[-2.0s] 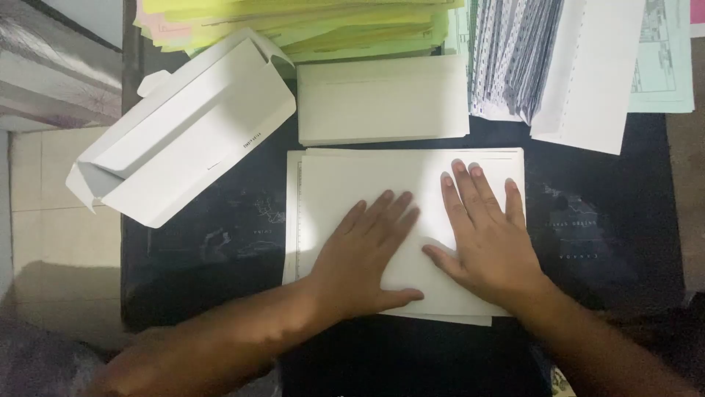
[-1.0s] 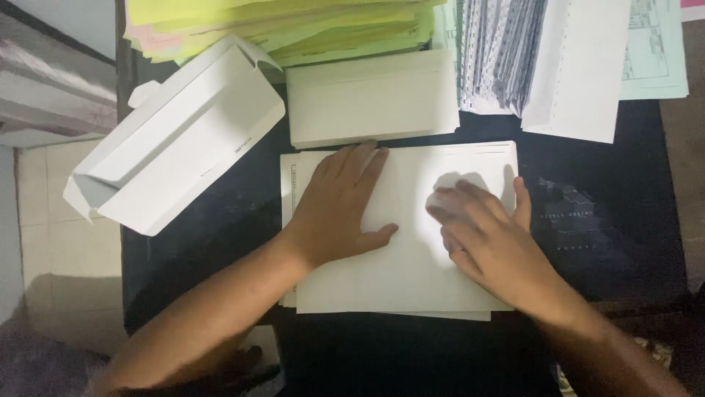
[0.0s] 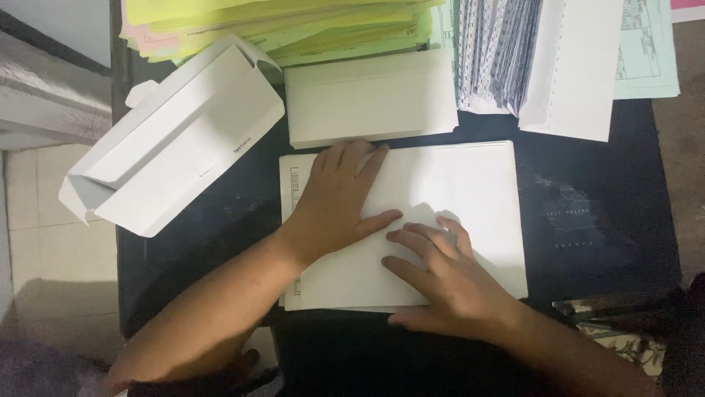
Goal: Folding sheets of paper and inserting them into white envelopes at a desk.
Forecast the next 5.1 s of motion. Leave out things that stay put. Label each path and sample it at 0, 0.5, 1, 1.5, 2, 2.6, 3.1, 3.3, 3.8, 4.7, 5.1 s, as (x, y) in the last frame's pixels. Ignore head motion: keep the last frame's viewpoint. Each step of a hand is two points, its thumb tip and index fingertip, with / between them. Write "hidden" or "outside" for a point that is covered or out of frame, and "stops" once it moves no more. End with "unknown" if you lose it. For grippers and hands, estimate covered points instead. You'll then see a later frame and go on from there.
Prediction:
white envelope with patterned flap: (370, 97) (370, 97) (370, 97) (370, 97) (370, 97) (370, 97) (370, 97) (370, 97) (384, 112) (437, 118) (428, 141)
left hand: (400, 211)/(386, 150) (393, 213)/(380, 149) (377, 211)/(379, 169) (385, 277)/(369, 187) (350, 275)/(315, 188) (341, 263)/(309, 197) (342, 213)/(341, 194) (366, 164)/(365, 145) (345, 147)/(352, 131) (418, 239)/(425, 174) (403, 215)/(380, 128)
right hand: (393, 321)/(386, 262) (431, 231)/(447, 169) (431, 231)/(445, 170) (432, 231)/(446, 169) (438, 231)/(461, 163) (483, 224)/(500, 162) (443, 170)/(435, 129) (436, 132)/(425, 117) (463, 114)/(454, 117) (445, 160)/(436, 115) (443, 179)/(423, 150)

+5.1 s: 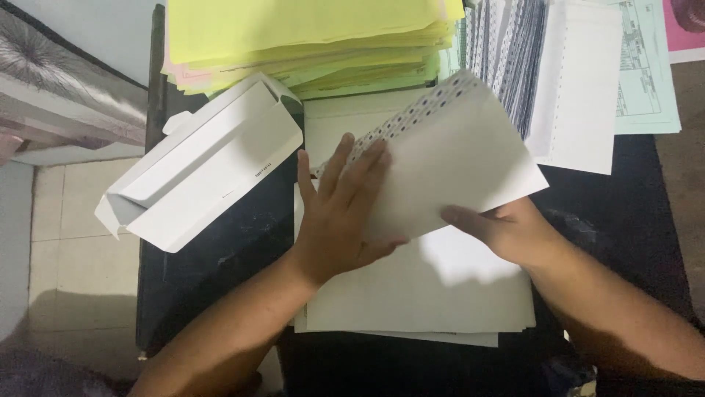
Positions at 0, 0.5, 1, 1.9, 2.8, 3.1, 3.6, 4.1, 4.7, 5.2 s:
white envelope with patterned flap: (435, 171) (431, 182) (418, 177) (628, 94) (590, 99) (579, 106) stops
creased white sheet with blank back: hidden hidden (380, 172) (366, 172) (377, 171) (390, 173) (389, 190) (411, 190) (415, 165) (396, 208)
left hand: (411, 240)/(390, 158) (389, 210)/(379, 201) (371, 195)/(364, 198) (337, 167)/(343, 151) (350, 180)/(352, 148) (364, 186)/(363, 156) (393, 224)/(389, 192) (407, 250)/(400, 207) (359, 187)/(339, 171) (404, 248)/(390, 207)
right hand: (449, 206)/(431, 179) (441, 218)/(425, 192) (450, 203)/(449, 167) (672, 92)/outside (613, 97)/(619, 69) (583, 110)/(594, 76) (434, 243)/(422, 205) (413, 283)/(409, 200) (448, 201)/(442, 188) (419, 249)/(439, 246)

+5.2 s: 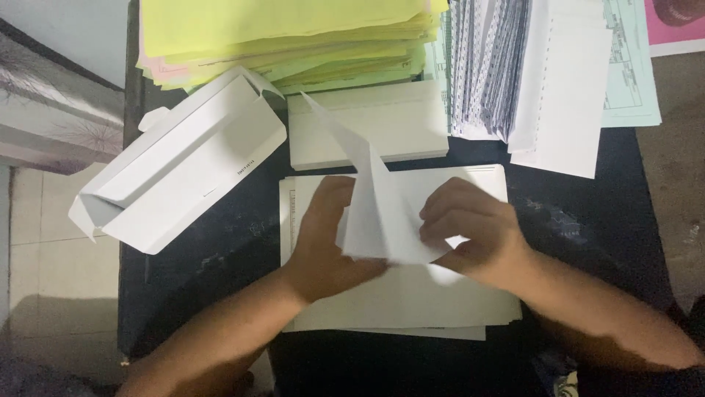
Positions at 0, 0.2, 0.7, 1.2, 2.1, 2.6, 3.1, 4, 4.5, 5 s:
creased white sheet with blank back: (383, 204) (382, 207) (387, 150) (412, 233) (406, 245) stops
left hand: (392, 244)/(377, 203) (407, 261)/(383, 207) (338, 196)/(339, 203) (278, 240)/(294, 244) (284, 260)/(309, 266) (421, 319)/(405, 245) (388, 311)/(389, 242) (428, 286)/(381, 217) (392, 280)/(336, 211) (419, 276)/(393, 188)
right hand: (407, 245)/(427, 241) (398, 259)/(418, 252) (452, 186)/(451, 182) (529, 221)/(521, 218) (508, 232)/(487, 227) (436, 244)/(444, 185) (432, 260)/(444, 199) (426, 258)/(442, 198) stops

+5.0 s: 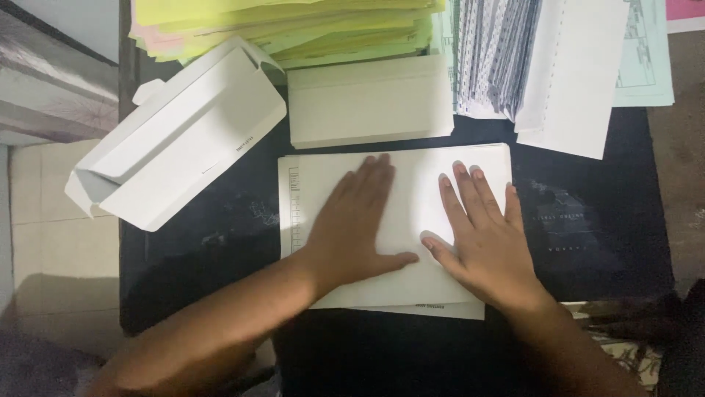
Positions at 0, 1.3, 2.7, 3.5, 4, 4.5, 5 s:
white envelope with patterned flap: (370, 100) (370, 100) (370, 100) (369, 95) (429, 117) (438, 130) (434, 148)
left hand: (419, 258)/(394, 168) (377, 265)/(347, 171) (379, 282)/(356, 188) (349, 143)/(352, 124) (383, 172)/(397, 163) (423, 223)/(402, 138) (384, 180)/(381, 167)
right hand: (426, 240)/(444, 179) (415, 249)/(427, 177) (446, 249)/(458, 180) (442, 124)/(430, 117) (434, 180)/(432, 167) (434, 178)/(428, 136) (425, 184)/(417, 153)

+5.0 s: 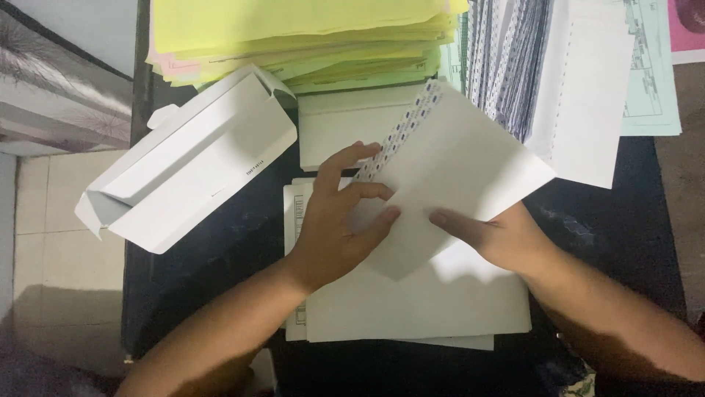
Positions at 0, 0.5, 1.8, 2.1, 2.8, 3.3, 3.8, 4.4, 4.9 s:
white envelope with patterned flap: (446, 180) (437, 186) (628, 94) (587, 101) (574, 115) stops
white sheet printed with a grid form: hidden hidden (379, 157) (381, 157) (402, 202) (421, 204) (427, 179) (442, 158) (456, 146)
left hand: (394, 209)/(392, 196) (391, 208)/(379, 207) (347, 162)/(338, 175) (349, 164)/(344, 170) (402, 224)/(392, 184) (420, 268)/(387, 233) (378, 208)/(356, 185) (308, 160)/(314, 165) (271, 155)/(273, 176)
right hand: (435, 212)/(427, 180) (428, 225)/(425, 190) (645, 104)/(656, 94) (600, 99)/(647, 59) (444, 215)/(440, 179) (421, 254)/(428, 205) (459, 186)/(453, 160) (569, 152)/(572, 161) (666, 132)/(645, 160)

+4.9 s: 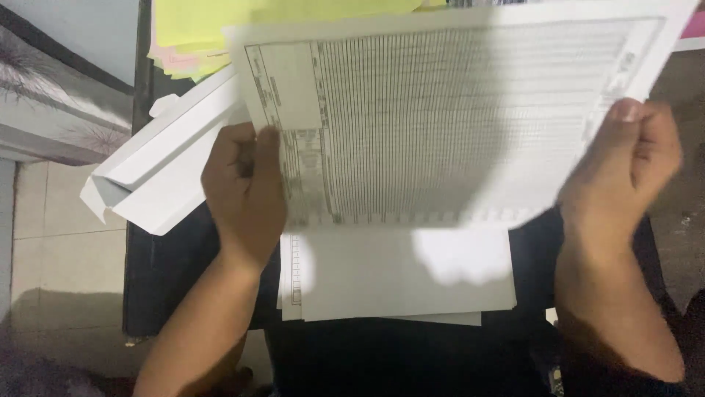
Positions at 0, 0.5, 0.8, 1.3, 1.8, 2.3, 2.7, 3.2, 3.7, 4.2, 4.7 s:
white sheet printed with a grid form: (435, 121) (400, 237) (394, 236) (394, 236) (394, 236) (394, 236) (394, 236) (394, 236) (406, 230) (407, 235) (402, 234)
left hand: (266, 133)/(268, 154) (297, 229)/(287, 223) (307, 232)/(273, 211) (421, 270)/(407, 192) (412, 269)/(395, 186) (388, 272)/(360, 179) (355, 269)/(316, 180) (354, 265)/(317, 181) stops
right hand: (626, 107)/(609, 134) (501, 210)/(507, 226) (490, 206)/(532, 182) (406, 245)/(410, 181) (398, 247)/(408, 180) (398, 246)/(407, 179) (406, 245)/(407, 181) (477, 216)/(494, 187) (503, 213)/(518, 165) (488, 230)/(490, 201) (474, 224)/(487, 188)

